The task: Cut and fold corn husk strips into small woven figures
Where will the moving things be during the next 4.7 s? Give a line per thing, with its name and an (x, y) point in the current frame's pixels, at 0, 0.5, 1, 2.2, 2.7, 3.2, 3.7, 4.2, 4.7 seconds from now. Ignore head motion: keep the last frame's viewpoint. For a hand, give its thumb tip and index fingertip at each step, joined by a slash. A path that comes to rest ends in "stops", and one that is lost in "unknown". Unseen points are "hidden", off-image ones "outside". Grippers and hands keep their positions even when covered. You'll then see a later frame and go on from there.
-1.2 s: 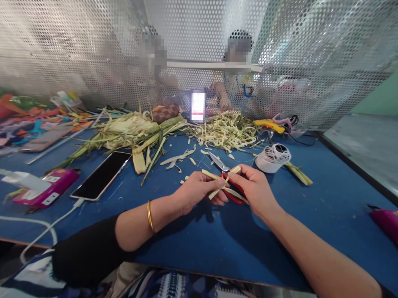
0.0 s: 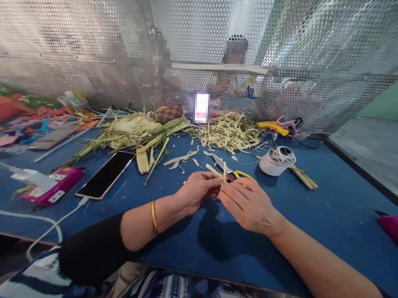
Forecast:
star-shaped woven corn husk figure: (223, 180) (224, 177) (221, 178) (230, 197) (220, 178) (220, 173) (223, 177) (217, 167) (212, 164)
left hand: (232, 181)/(228, 183) (228, 174)/(227, 178) (227, 169)/(225, 183) (237, 194)/(232, 205) (218, 169)/(225, 178) (222, 171)/(224, 174) (227, 178)/(226, 179) (215, 163)/(217, 165) (201, 149)/(217, 160)
right hand: (223, 199)/(216, 198) (227, 181)/(232, 189) (236, 174)/(239, 189) (232, 171)/(228, 179) (223, 184)/(225, 194) (234, 179)/(233, 189) (225, 182)/(221, 181) (214, 170)/(213, 169) (226, 170)/(226, 158)

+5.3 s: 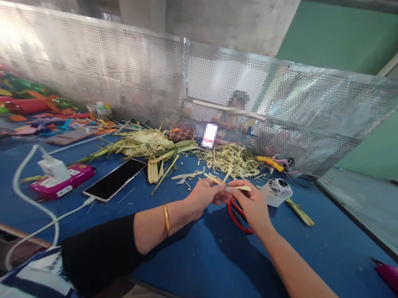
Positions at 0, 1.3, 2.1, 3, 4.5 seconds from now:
star-shaped woven corn husk figure: (225, 185) (235, 199) (230, 198) (230, 194) (220, 212)
wide pale corn husk strip: (300, 213) (300, 213) (300, 213) (300, 213) (296, 163)
left hand: (231, 184)/(228, 190) (244, 201)/(240, 205) (235, 192)/(234, 205) (232, 193)/(228, 199) (228, 228)/(238, 189)
right hand: (230, 187)/(229, 189) (237, 188)/(236, 192) (236, 183)/(234, 191) (241, 185)/(237, 177) (303, 176)/(297, 178)

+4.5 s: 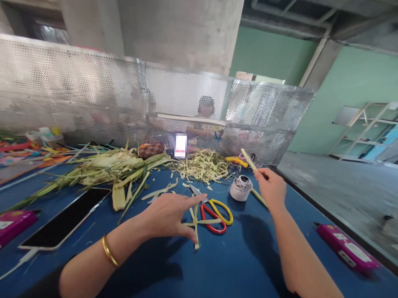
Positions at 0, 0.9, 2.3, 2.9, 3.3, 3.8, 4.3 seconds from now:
wide pale corn husk strip: (250, 161) (197, 158) (204, 169) (200, 171) (195, 173) (193, 175) (197, 174)
left hand: (198, 238)/(206, 196) (203, 162)/(201, 166) (206, 164)/(206, 161) (206, 164)/(205, 167) (206, 163)/(204, 169) (206, 164)/(203, 171) (203, 162)/(202, 166)
right hand: (257, 172)/(255, 174) (200, 165)/(204, 169) (205, 161)/(201, 165) (209, 163)/(208, 168) (208, 166)/(211, 171) (217, 162)/(217, 167) (196, 169)/(202, 173)

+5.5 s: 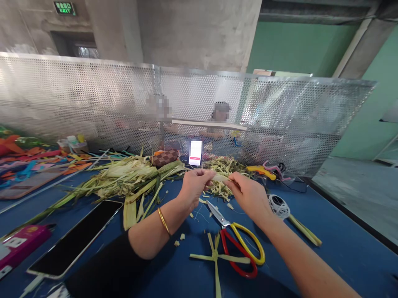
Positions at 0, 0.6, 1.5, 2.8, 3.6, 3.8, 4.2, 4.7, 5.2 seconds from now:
wide pale corn husk strip: (221, 179) (222, 184) (225, 179) (222, 175) (217, 177) (219, 177) (225, 185) (226, 189) (214, 180)
left hand: (215, 172)/(214, 177) (220, 177)/(219, 182) (220, 172)/(216, 180) (199, 156)/(208, 171) (206, 165)/(206, 171) (205, 165)/(200, 160) (226, 187)/(221, 189) (222, 189)/(223, 194) (214, 179)/(211, 187)
right hand: (226, 181)/(229, 186) (222, 185)/(225, 184) (233, 177)/(235, 186) (239, 181)/(241, 187) (227, 186)/(230, 194) (230, 185)/(234, 193) (229, 187)/(232, 194) (232, 191)/(231, 197) (236, 204)/(235, 206)

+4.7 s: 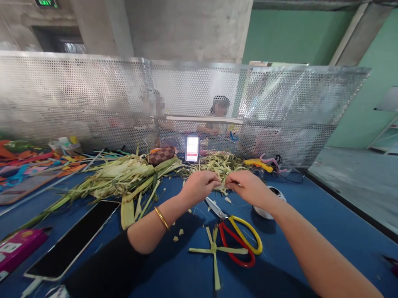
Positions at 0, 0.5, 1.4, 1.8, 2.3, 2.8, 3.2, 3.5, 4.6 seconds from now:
wide pale corn husk strip: (223, 184) (211, 175) (206, 170) (204, 168) (211, 174) (210, 174) (228, 188) (232, 194) (229, 183)
scissors with red and yellow handles: (228, 224) (228, 224) (232, 215) (236, 194) (233, 202) (234, 209) (235, 218) stops
left hand: (219, 184)/(220, 189) (211, 174)/(208, 182) (207, 169)/(205, 177) (205, 167)/(204, 174) (209, 175)/(209, 183) (210, 171)/(208, 180) (227, 186)/(220, 190) (231, 197)/(228, 200) (234, 188)/(231, 198)
right hand: (228, 185)/(228, 191) (233, 198)/(232, 200) (247, 227)/(232, 206) (232, 202)/(230, 193) (227, 200)/(227, 202) (232, 211)/(233, 205) (237, 196)/(235, 195) (231, 198)/(232, 200) (237, 195)/(235, 193)

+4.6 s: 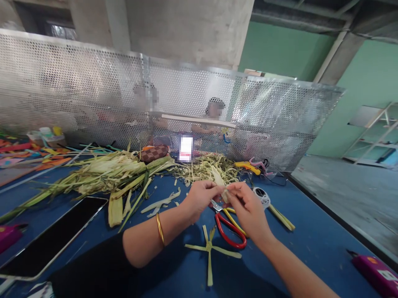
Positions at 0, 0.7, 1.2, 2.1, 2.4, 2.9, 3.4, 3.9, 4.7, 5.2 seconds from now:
wide pale corn husk strip: (220, 182) (222, 176) (226, 174) (222, 178) (221, 178) (224, 175) (223, 177) (226, 177) (224, 180) (227, 187)
left hand: (225, 187)/(221, 197) (230, 188)/(223, 193) (231, 190)/(228, 194) (229, 190)/(225, 195) (229, 190)/(226, 196) (227, 190)/(229, 196) (229, 191)/(230, 199) (234, 195)/(228, 201) (230, 190)/(225, 199) (231, 192)/(227, 198)
right hand: (227, 194)/(226, 192) (228, 195)/(227, 201) (229, 193)/(231, 196) (231, 195)/(225, 196) (232, 193)/(229, 197) (231, 192)/(231, 195) (229, 193)/(230, 195) (230, 193)/(231, 199) (231, 192)/(231, 190) (234, 191)/(231, 197)

